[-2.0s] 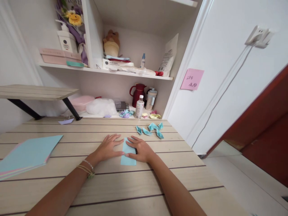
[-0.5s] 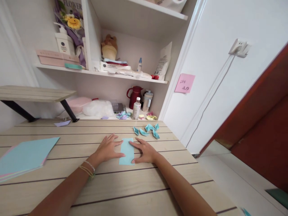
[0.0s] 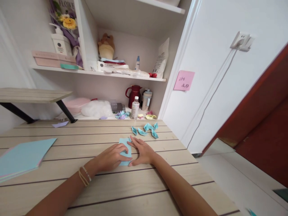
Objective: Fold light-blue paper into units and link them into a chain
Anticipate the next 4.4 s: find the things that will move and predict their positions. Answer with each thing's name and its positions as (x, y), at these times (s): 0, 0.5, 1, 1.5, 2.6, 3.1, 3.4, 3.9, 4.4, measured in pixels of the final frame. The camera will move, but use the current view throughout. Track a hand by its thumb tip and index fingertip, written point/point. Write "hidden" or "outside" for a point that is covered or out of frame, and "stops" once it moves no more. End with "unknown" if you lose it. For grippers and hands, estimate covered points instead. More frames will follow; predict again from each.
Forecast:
light-blue origami paper: (126, 152) (127, 151) (124, 152) (124, 151) (123, 157) (124, 157) (128, 140) (129, 138) (127, 147)
left hand: (123, 159)/(132, 163) (131, 162)/(134, 152) (130, 164)/(132, 145) (128, 164)/(132, 139) (124, 142)/(124, 131) (119, 134)/(122, 132) (121, 137)/(122, 131) (123, 142)/(124, 138) (123, 140)/(126, 140)
right hand: (132, 168)/(131, 136) (132, 166)/(132, 135) (133, 168)/(134, 134) (132, 164)/(129, 147) (133, 167)/(130, 139) (131, 155)/(131, 142) (139, 136)/(143, 132) (132, 146)/(129, 141) (132, 144)/(134, 148)

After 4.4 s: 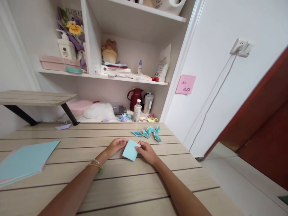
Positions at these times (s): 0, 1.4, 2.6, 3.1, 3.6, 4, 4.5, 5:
light-blue origami paper: (131, 150) (130, 155) (132, 148) (132, 147) (132, 148) (132, 147) (137, 152) (136, 153)
left hand: (127, 143)/(130, 143) (129, 146)/(129, 148) (128, 143)/(126, 141) (128, 143)/(126, 142) (128, 142)/(126, 141) (129, 141)/(127, 141) (134, 148)/(133, 148) (133, 148)/(133, 149)
right hand: (136, 147)/(138, 151) (136, 147)/(138, 153) (137, 143)/(137, 142) (137, 143)/(137, 141) (138, 141)/(137, 143) (139, 140)/(137, 141) (138, 142)/(138, 143) (138, 143)/(137, 146)

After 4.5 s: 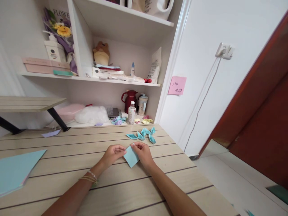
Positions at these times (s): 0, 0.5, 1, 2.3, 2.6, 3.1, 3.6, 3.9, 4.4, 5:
light-blue origami paper: (131, 157) (129, 157) (126, 159) (125, 160) (125, 162) (129, 149) (128, 144) (123, 140) (122, 139) (129, 143)
left hand: (127, 152)/(127, 152) (127, 152)/(126, 154) (126, 151)/(125, 152) (126, 150)/(124, 155) (126, 150)/(122, 157) (123, 148)/(125, 141) (121, 144)/(122, 143) (118, 141)/(119, 143) (119, 143)/(120, 139) (127, 156)/(128, 149)
right hand: (132, 145)/(131, 147) (131, 147)/(131, 150) (129, 149)/(129, 152) (130, 151)/(132, 155) (129, 151)/(132, 156) (133, 146)/(135, 139) (130, 150)/(135, 136) (127, 156)/(127, 144) (128, 155)/(127, 146) (133, 146)/(136, 148)

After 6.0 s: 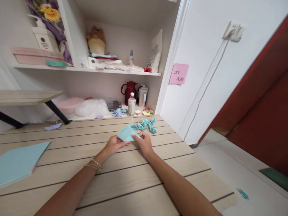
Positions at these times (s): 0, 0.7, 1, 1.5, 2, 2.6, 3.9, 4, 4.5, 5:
light-blue origami paper: (129, 134) (126, 133) (126, 133) (118, 129) (119, 131) (121, 131) (128, 133) (128, 133) (124, 129) (128, 136)
left hand: (129, 143)/(129, 141) (128, 140)/(128, 141) (128, 140)/(128, 139) (122, 136)/(122, 137) (124, 137)/(124, 138) (125, 138)/(125, 140) (125, 139)/(126, 142) (125, 139)/(126, 141) (121, 134)/(122, 135) (124, 139)/(123, 130)
right hand: (134, 136)/(139, 140) (130, 140)/(137, 129) (130, 139)/(135, 131) (141, 132)/(139, 133) (138, 133)/(137, 136) (135, 136)/(134, 140) (130, 140)/(130, 142) (130, 140)/(130, 143) (130, 139)/(129, 137) (133, 142)/(130, 133)

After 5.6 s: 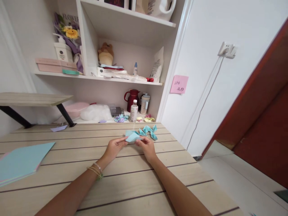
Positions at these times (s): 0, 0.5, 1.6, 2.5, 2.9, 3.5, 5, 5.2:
light-blue origami paper: (132, 137) (132, 136) (132, 138) (131, 140) (131, 141) (132, 143) (135, 152) (135, 153)
left hand: (128, 144)/(128, 138) (129, 144)/(126, 139) (131, 147)/(126, 136) (127, 143)/(129, 141) (127, 143)/(129, 140) (129, 144)/(130, 143) (131, 144)/(131, 148) (132, 145)/(132, 150)
right hand: (137, 141)/(137, 140) (137, 140)/(140, 142) (132, 145)/(138, 135) (138, 138)/(133, 142) (135, 142)/(132, 143) (136, 141)/(132, 143) (137, 148)/(131, 147) (136, 148)/(132, 146)

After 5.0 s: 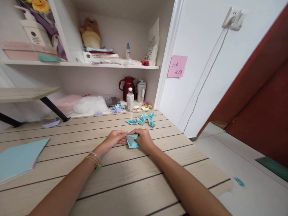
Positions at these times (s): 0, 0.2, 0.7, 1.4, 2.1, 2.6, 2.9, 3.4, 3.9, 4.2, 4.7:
light-blue origami paper: (132, 141) (133, 141) (131, 140) (128, 142) (129, 140) (130, 141) (133, 137) (129, 135) (129, 135) stops
left hand: (128, 134)/(129, 137) (129, 134)/(129, 139) (128, 133)/(127, 136) (127, 133)/(127, 135) (128, 135)/(128, 137) (129, 136)/(128, 137) (128, 135)/(126, 134) (127, 139)/(129, 130) (126, 138)/(128, 130) (126, 137)/(128, 131) (124, 133)/(126, 133)
right hand: (134, 137)/(128, 136) (133, 137)/(129, 136) (133, 137)/(128, 133) (130, 138)/(130, 134) (131, 135)/(132, 131) (132, 132)/(133, 134) (135, 129)/(135, 130) (135, 130)/(134, 130) (133, 140)/(130, 132) (133, 137)/(130, 133) (130, 142)/(128, 134)

